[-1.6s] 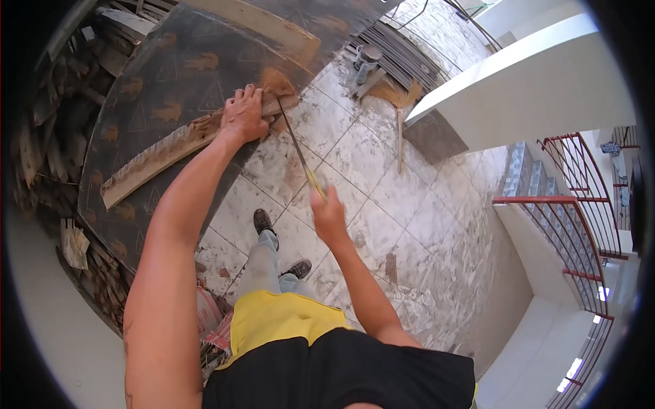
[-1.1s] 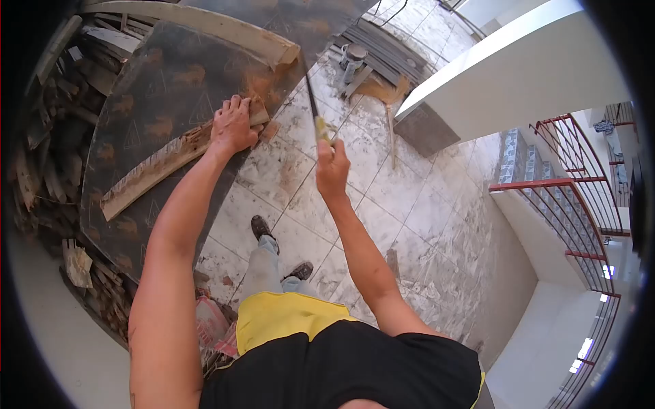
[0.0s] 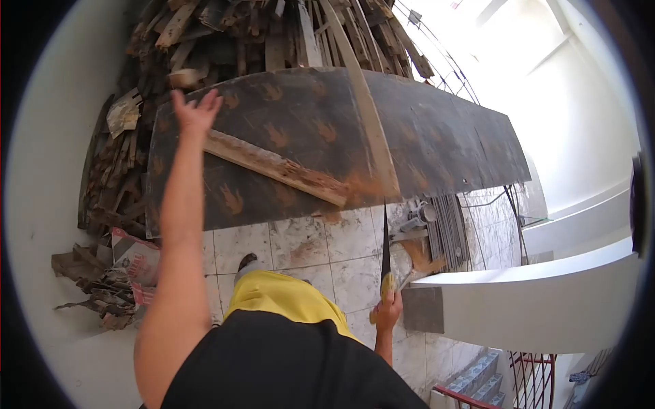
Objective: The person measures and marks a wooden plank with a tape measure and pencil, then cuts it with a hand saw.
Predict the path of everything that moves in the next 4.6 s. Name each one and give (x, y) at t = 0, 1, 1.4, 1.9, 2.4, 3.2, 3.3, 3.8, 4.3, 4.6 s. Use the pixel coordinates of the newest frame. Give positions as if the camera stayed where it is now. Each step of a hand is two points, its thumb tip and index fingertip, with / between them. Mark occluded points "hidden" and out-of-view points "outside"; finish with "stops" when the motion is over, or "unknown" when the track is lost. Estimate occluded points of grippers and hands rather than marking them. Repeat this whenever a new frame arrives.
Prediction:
hand saw with yellow handle: (387, 268) (370, 248) (327, 228) (247, 164) (219, 146) (194, 172) (197, 172) (207, 173) (244, 148) (262, 132)
brown plank with rippled mortar crust: (274, 167) (219, 170) (128, 264) (115, 291) (99, 242) (100, 205) (95, 202) (91, 198) stops
left hand: (177, 90)/(198, 93) (222, 194)/(215, 193) (130, 298)/(120, 288) (112, 303)/(107, 298) (92, 242)/(89, 244) (95, 213)/(85, 211) (89, 211)/(79, 208) (155, 267)/(156, 271) (109, 204)/(109, 207) (117, 80)/(120, 76)
right hand: (392, 291)/(385, 298) (378, 271)/(377, 276) (335, 250)/(332, 258) (252, 179)/(252, 188) (219, 158)/(223, 171) (187, 176)/(190, 191) (190, 179)/(192, 193) (199, 183)/(209, 197) (232, 167)/(248, 171) (250, 151)/(267, 149)

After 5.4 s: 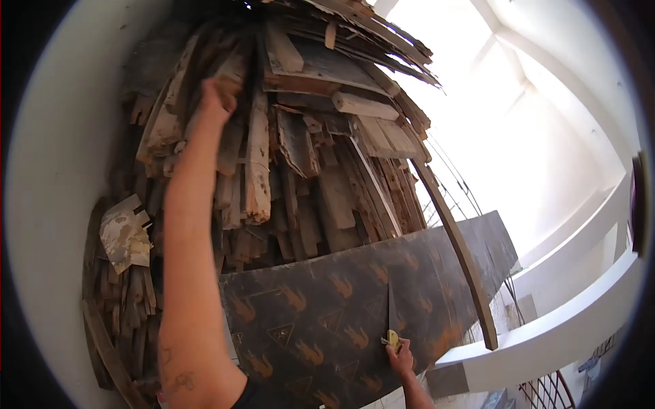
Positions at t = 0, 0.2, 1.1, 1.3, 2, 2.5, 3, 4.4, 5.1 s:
pale plank with attached block: (231, 70) (213, 67) (173, 147) (163, 256) outside outside outside outside hidden
left hand: (212, 76)/(223, 83) (176, 83)/(192, 91) (139, 255)/(163, 232) (150, 371)/(172, 337) outside outside outside/(173, 402) unknown
right hand: (388, 347)/(401, 340) (388, 348)/(401, 340) (391, 347)/(401, 340) (391, 348)/(401, 341) (409, 389)/(391, 377) outside/(400, 392) outside outside outside

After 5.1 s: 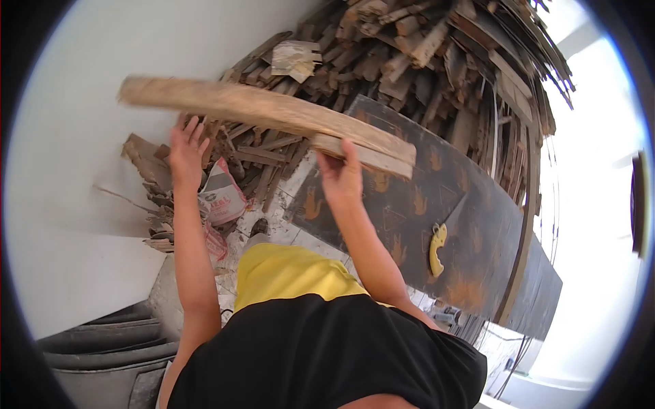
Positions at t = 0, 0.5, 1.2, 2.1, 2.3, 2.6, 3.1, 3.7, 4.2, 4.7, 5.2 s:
brown plank with rippled mortar crust: (212, 125) (217, 110) (232, 111) (437, 231) (431, 233) (431, 199) (370, 157) (390, 185) (486, 242) (499, 281) (495, 278)
pale plank with attached block: (276, 110) (344, 153) (394, 246) (422, 252) (409, 249) (428, 242) (462, 225) (468, 222) (480, 229) (473, 231) (399, 169)
left hand: (166, 134)/(178, 120) (213, 144)/(192, 131) (198, 148)/(201, 145) (399, 232)/(397, 227) (398, 232)/(393, 230) (382, 201)/(382, 197) (320, 213)/(318, 199) (348, 243)/(345, 228) (454, 265)/(449, 260) (446, 219)/(467, 206) (371, 194)/(369, 167)
right hand: (344, 143)/(342, 140) (404, 194)/(397, 197) (447, 275)/(441, 271) (466, 262)/(458, 259) (464, 262)/(456, 260) (489, 234)/(477, 235) (458, 187)/(453, 190) (458, 195)/(459, 195) (471, 254)/(466, 248) (475, 294)/(475, 289) (473, 290)/(475, 289)

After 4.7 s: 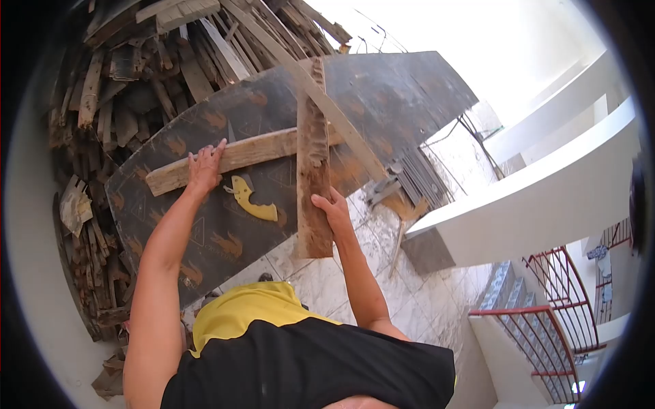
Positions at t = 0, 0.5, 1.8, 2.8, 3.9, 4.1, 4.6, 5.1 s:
brown plank with rippled mortar crust: (313, 158) (321, 151) (267, 139) stops
pale plank with attached block: (246, 152) (138, 216) (130, 254) (126, 261) (117, 253) (115, 258) (124, 250) (122, 257)
left hand: (223, 174)/(222, 142) (150, 256)/(131, 242) (145, 254)/(123, 245) (136, 261)/(127, 255) (134, 261)/(124, 255) (133, 261)/(121, 255) (143, 253)/(124, 243) (137, 261)/(120, 245)
right hand: (313, 196)/(313, 187) (323, 182)/(327, 176) (185, 300)/(187, 301) (181, 310)/(181, 312) (179, 314)/(177, 313) (177, 311)/(177, 313) (175, 298)/(179, 307) (179, 310)/(179, 312)

